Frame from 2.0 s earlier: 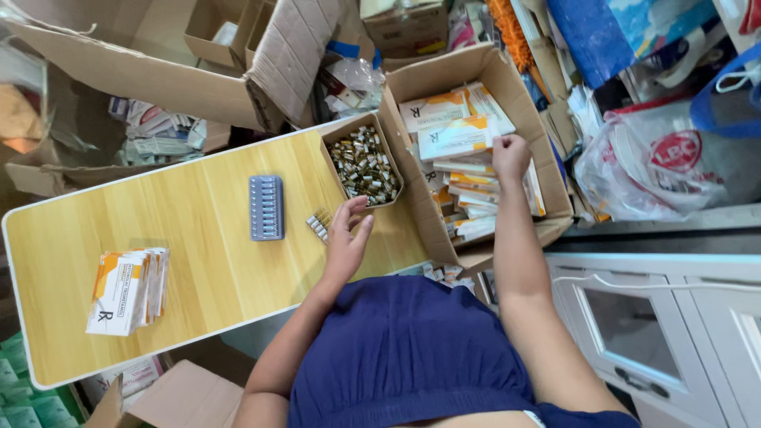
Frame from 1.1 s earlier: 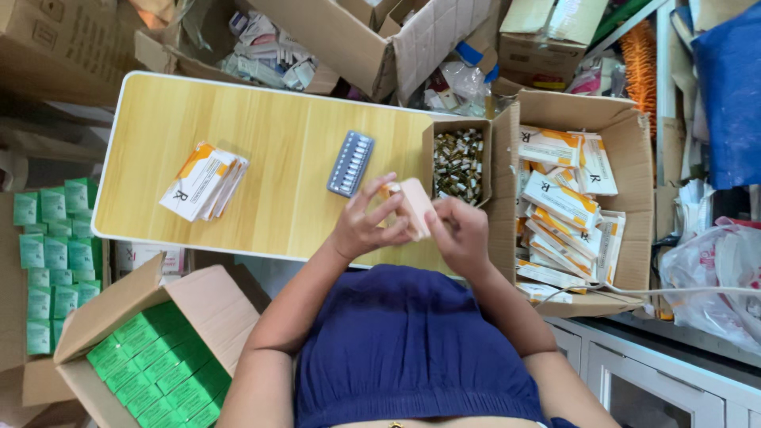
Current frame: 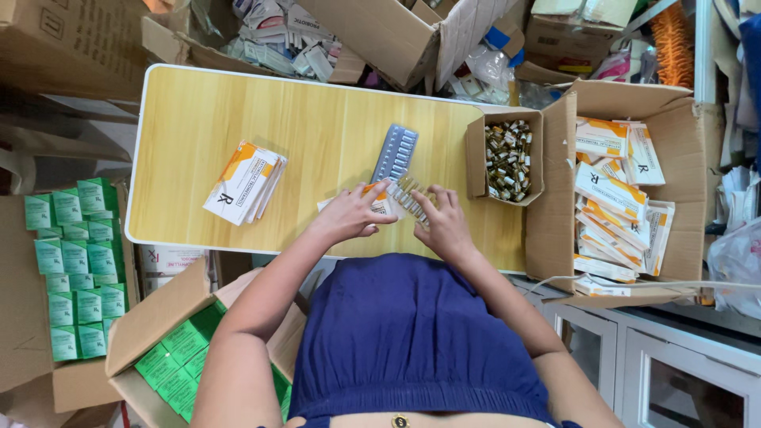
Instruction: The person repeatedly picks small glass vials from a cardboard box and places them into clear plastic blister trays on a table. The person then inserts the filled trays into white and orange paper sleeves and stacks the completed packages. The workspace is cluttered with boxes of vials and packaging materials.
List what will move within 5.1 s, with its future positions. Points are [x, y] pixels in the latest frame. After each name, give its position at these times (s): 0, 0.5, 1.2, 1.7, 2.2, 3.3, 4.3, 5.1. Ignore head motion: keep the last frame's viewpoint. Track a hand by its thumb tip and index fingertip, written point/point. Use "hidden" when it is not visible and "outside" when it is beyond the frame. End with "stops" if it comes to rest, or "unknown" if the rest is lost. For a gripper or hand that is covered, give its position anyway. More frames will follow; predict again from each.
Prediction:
white and orange paper sleeve: [359, 206] [351, 197] [366, 159] [405, 151] [406, 149] [394, 154] [371, 156] [246, 178]
clear blister tray of vials: [409, 200] [411, 191] [426, 151] hidden hidden hidden hidden hidden
left hand: [374, 229]/[394, 217] [363, 223]/[385, 212] [386, 189]/[412, 173] [422, 180]/[419, 109] [426, 177]/[417, 113] [419, 174]/[411, 115] [399, 168]/[399, 122] [284, 174]/[237, 124]
right hand: [419, 225]/[415, 193] [426, 216]/[411, 184] [429, 174]/[433, 130] [442, 142]/[451, 121] [435, 144]/[436, 131] [435, 135]/[437, 137] [403, 138]/[409, 127] [397, 174]/[398, 161]

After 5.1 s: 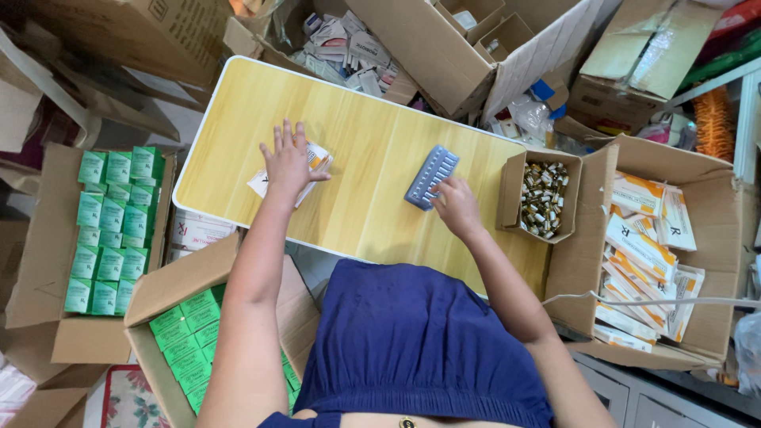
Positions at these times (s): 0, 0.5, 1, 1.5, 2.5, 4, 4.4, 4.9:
stack of bluish blister trays: [432, 177] [438, 188] [472, 200] [478, 216] [439, 210] stops
clear plastic blister tray: hidden hidden hidden hidden [402, 197] [507, 243] [502, 247] [481, 233]
small glass vial: hidden hidden hidden hidden hidden [509, 208] [487, 209] [462, 203]
left hand: [327, 177]/[298, 123] [417, 204]/[410, 194] [456, 210]/[453, 211] [465, 227]/[458, 225] [407, 197]/[413, 186] [498, 210]/[500, 201] [486, 209]/[494, 203] [469, 212]/[463, 200]
right hand: [431, 199]/[434, 188] [431, 207]/[445, 186] [463, 218]/[484, 188] [466, 229]/[488, 200] [476, 202]/[479, 193] [523, 211]/[523, 206] [531, 208]/[531, 201] [534, 189]/[534, 183]

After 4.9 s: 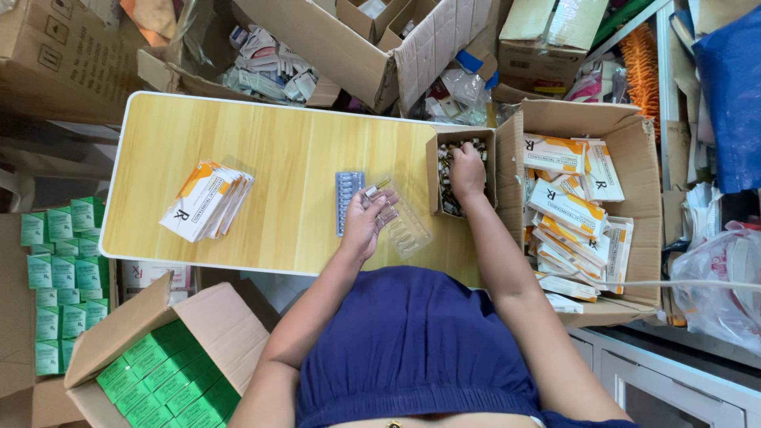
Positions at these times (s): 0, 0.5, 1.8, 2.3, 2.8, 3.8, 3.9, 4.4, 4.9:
small glass vial: [373, 190] [389, 185] [380, 185] [388, 180] [370, 182] [382, 180] [376, 179] [378, 180] [386, 178]
small glass vial: hidden [398, 188] [383, 192] [390, 187] [373, 189] [384, 187] [378, 187] [381, 187] [387, 186]
small glass vial: hidden hidden hidden [392, 197] [375, 196] [385, 195] [381, 194] [383, 194] [390, 193]
left hand: [381, 199]/[375, 187] [385, 195]/[390, 179] [385, 199]/[383, 185] [385, 194]/[392, 186] [373, 197]/[376, 184] [385, 200]/[386, 182] [381, 199]/[381, 180] [379, 194]/[382, 179] [386, 198]/[388, 179]
right hand: [452, 161]/[450, 155] [414, 190]/[405, 180] [448, 170]/[450, 165] [399, 199]/[397, 192] [460, 160]/[459, 155] [431, 181]/[427, 172] [455, 167]/[452, 160] [442, 179]/[447, 173] [403, 204]/[406, 199]

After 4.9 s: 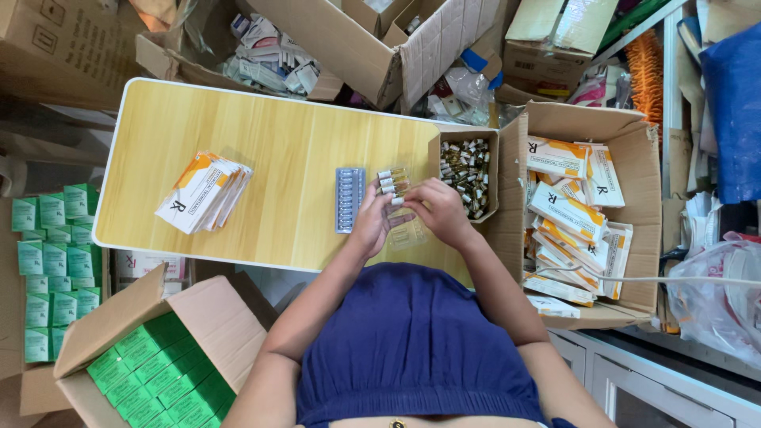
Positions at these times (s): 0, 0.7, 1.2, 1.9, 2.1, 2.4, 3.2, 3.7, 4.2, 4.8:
clear plastic blister tray: [400, 207] [395, 205] [394, 204] [389, 198] [392, 198] [394, 197] [403, 170] [386, 174] [392, 182] [395, 176]
small glass vial: [388, 174] [380, 173] [380, 172] [375, 167] [379, 167] [381, 165] [387, 139] [364, 144] [373, 151] [376, 146]
small glass vial: [389, 182] [382, 181] [383, 180] [377, 174] [381, 174] [382, 172] [390, 147] [368, 151] [376, 159] [380, 154]
small glass vial: [391, 189] [384, 188] [385, 187] [379, 181] [383, 181] [385, 180] [394, 155] [372, 159] [379, 167] [384, 161]
small glass vial: [401, 201] [387, 200] [387, 197] [381, 188] [386, 188] [386, 187] [396, 163] [375, 167] [383, 174] [388, 169]
small glass vial: hidden hidden [458, 171] [383, 195] [388, 197] [389, 196] [400, 170] [380, 175] [386, 181] [391, 176]
small glass vial: hidden hidden hidden hidden hidden hidden [407, 178] [384, 182] [391, 189] [396, 183]
left hand: [388, 194]/[390, 175] [384, 197]/[382, 173] [383, 196]/[379, 171] [384, 198]/[378, 170] [386, 196]/[379, 169] [387, 195]/[382, 169] [398, 179]/[389, 143] [385, 189]/[370, 147] [389, 191]/[378, 155] [390, 190]/[378, 152]
right hand: [406, 200]/[408, 195] [441, 183]/[446, 176] [452, 170]/[454, 164] [456, 168]/[455, 162] [445, 180]/[449, 175] [440, 174]/[444, 174] [419, 179]/[415, 171] [463, 162]/[460, 152] [449, 177]/[450, 173] [410, 203]/[407, 192]

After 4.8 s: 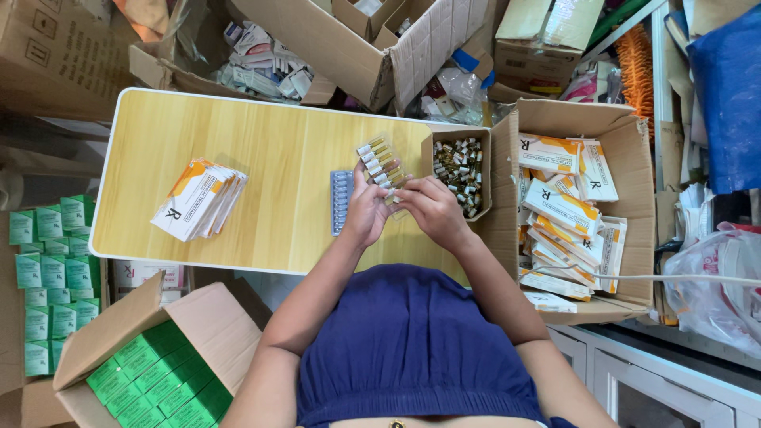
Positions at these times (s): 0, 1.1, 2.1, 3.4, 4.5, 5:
clear plastic blister tray: [386, 177] [381, 180] [376, 181] [369, 175] [377, 155] [422, 156]
small glass vial: [366, 147] [359, 152] [352, 154] [340, 153] [350, 128] [401, 126]
small glass vial: [371, 156] [363, 159] [357, 161] [346, 159] [357, 135] [405, 134]
small glass vial: [375, 163] [368, 166] [362, 168] [352, 164] [361, 142] [409, 142]
small glass vial: [379, 170] [371, 173] [367, 174] [358, 170] [366, 149] [412, 151]
small glass vial: [383, 177] [376, 180] [372, 180] [364, 176] [372, 156] [416, 158]
small glass vial: [388, 184] [381, 187] [377, 187] [372, 183] [377, 163] [420, 166]
small glass vial: [395, 194] [384, 194] [382, 194] [378, 189] [383, 170] [424, 175]
small glass vial: hidden [388, 201] [386, 199] [384, 193] [387, 177] [428, 182]
small glass vial: hidden hidden hidden [389, 198] [393, 182] [432, 189]
left hand: [382, 191]/[369, 154] [379, 185]/[367, 156] [376, 183]/[359, 156] [365, 179]/[348, 155] [398, 198]/[358, 144] [432, 202]/[407, 139]
right hand: [401, 204]/[398, 193] [465, 156]/[460, 150] [461, 166]/[460, 163] [457, 178]/[451, 176] [411, 186]/[412, 181] [588, 206]/[636, 176]

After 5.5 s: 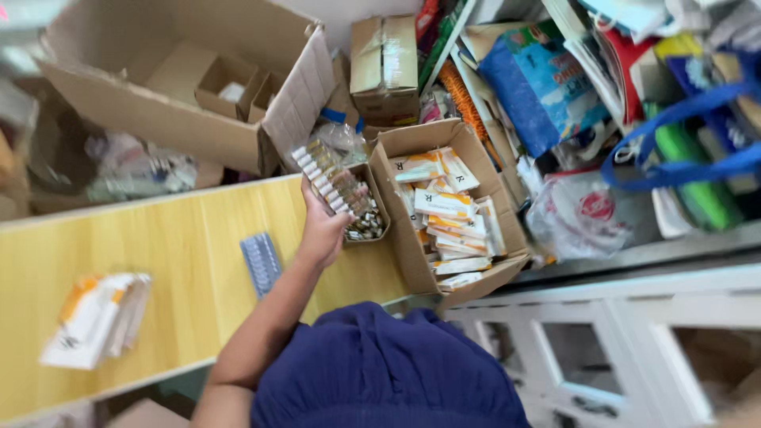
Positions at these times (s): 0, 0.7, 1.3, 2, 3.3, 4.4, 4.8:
clear plastic blister tray: [329, 178] [277, 221] [280, 266] [443, 252] [259, 255] [251, 256] [282, 286]
white and orange paper sleeve: [445, 204] [445, 204] [445, 204] [418, 223] [253, 273] [211, 298] [214, 301]
small glass vial: [302, 152] [239, 201] hidden hidden hidden hidden hidden
small glass vial: [308, 159] [246, 207] hidden hidden hidden hidden hidden
small glass vial: [313, 166] [254, 212] hidden hidden hidden hidden hidden
small glass vial: [319, 174] [261, 217] hidden hidden hidden hidden hidden
small glass vial: [323, 181] [269, 223] hidden hidden hidden hidden hidden
small glass vial: [329, 188] [278, 229] hidden hidden hidden hidden hidden
small glass vial: [334, 195] [285, 235] hidden hidden hidden hidden hidden
small glass vial: [339, 202] [292, 240] hidden hidden hidden hidden hidden
small glass vial: [344, 208] [299, 245] hidden hidden hidden hidden hidden
left hand: [350, 220]/[313, 166] [305, 248]/[254, 212] [279, 293]/[259, 259] [397, 238]/[400, 214] [241, 300]/[213, 254] [192, 330]/[194, 303] [191, 336]/[198, 308]
right hand: outside [371, 289]/[385, 279] [284, 262]/[277, 252] [450, 246]/[451, 238] [261, 244]/[250, 233] [252, 248]/[250, 236] [272, 282]/[276, 267]

